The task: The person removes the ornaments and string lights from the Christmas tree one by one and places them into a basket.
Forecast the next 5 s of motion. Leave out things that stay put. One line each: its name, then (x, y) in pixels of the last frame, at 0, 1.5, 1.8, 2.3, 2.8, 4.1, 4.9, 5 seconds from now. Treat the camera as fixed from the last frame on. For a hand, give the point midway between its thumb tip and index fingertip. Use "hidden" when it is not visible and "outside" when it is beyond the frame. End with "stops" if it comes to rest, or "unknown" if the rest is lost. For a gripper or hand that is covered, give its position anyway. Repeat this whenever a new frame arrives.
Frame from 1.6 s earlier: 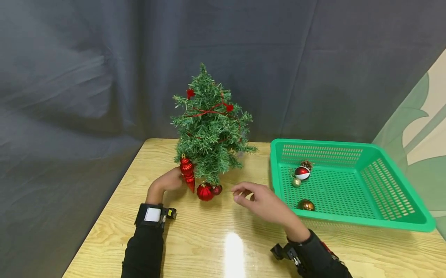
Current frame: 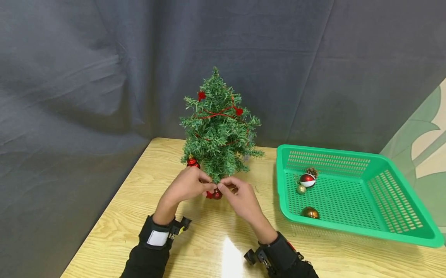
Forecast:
small matte red bauble: (217, 194) (235, 192) (234, 186) (233, 183) (234, 182) (305, 153) (328, 179) (328, 179)
left hand: (220, 189) (241, 193) (242, 183) (240, 180) (238, 177) (240, 184) stops
right hand: (223, 185) (242, 185) (247, 180) (241, 184) (236, 182) (309, 157) (331, 186) (331, 186)

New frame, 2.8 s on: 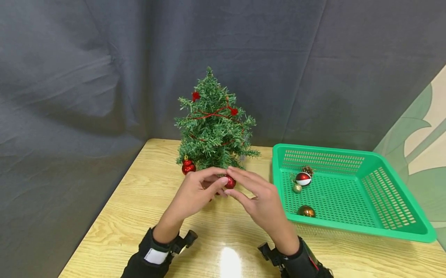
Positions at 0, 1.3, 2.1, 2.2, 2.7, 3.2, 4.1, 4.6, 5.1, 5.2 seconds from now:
small matte red bauble: (230, 182) (301, 152) (323, 177) (324, 178) (332, 183) stops
left hand: (234, 177) (235, 184) (232, 183) (232, 182) (225, 178) (221, 184) (230, 199) (222, 187) stops
right hand: (232, 183) (304, 156) (327, 185) (327, 184) (317, 160) (268, 183) (230, 185) (225, 182) stops

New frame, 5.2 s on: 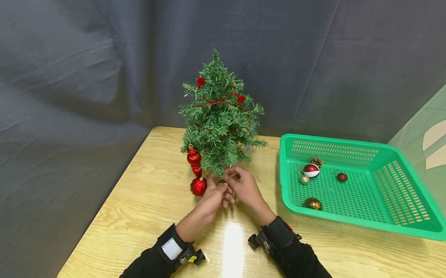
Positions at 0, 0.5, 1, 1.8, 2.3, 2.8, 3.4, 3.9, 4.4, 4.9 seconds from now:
small shiny dark red bauble: (223, 181) (225, 182) (231, 184) (245, 187) (250, 187) (253, 170) (258, 172) (261, 178) (257, 179) (256, 179)
left hand: (226, 177) (228, 179) (228, 178) (244, 190) (261, 185) (260, 167) (263, 171) (265, 177) stops
right hand: (229, 175) (230, 174) (229, 174) (250, 171) (262, 167) (272, 172) (263, 183) (260, 179) (256, 183) (256, 182)

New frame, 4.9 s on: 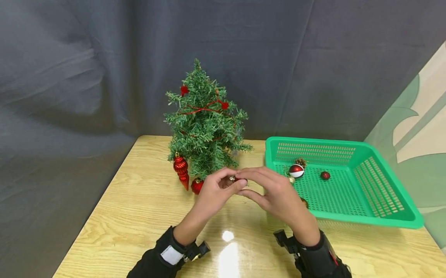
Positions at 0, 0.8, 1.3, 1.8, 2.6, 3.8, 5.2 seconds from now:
small shiny dark red bauble: (240, 181) (247, 175) (261, 162) (284, 146) (310, 157) (316, 167) (316, 165)
left hand: (251, 179) (243, 172) (243, 174) (241, 174) (242, 178) (244, 181) (194, 172)
right hand: (243, 184) (249, 177) (263, 165) (286, 151) (312, 161) (318, 167) (215, 191)

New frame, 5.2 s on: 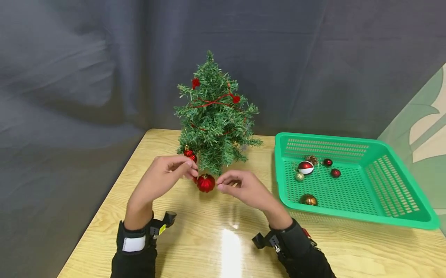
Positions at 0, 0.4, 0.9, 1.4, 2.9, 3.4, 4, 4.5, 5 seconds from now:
large ribbed red bauble: (206, 183) (206, 183) (202, 188) (201, 189) (233, 192) (237, 190) (231, 182) (231, 178) (230, 178)
left hand: (203, 167) (206, 174) (209, 176) (207, 173) (234, 190) (242, 191) (241, 178) (235, 171) (231, 166)
right hand: (224, 185) (215, 181) (210, 183) (209, 179) (233, 180) (241, 178) (243, 181) (238, 182) (230, 183)

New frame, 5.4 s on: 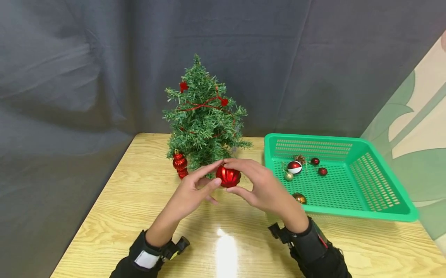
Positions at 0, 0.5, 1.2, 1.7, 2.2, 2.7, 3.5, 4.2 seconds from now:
large ribbed red bauble: (228, 175) (275, 145) (306, 155) (322, 161) (317, 163) (325, 170) hidden hidden
left hand: (226, 171) (226, 176) (219, 176) (217, 173) (214, 172) (209, 169) (178, 156) (184, 155)
right hand: (232, 178) (277, 147) (305, 154) (320, 159) (316, 163) (315, 137) (290, 160) (292, 158)

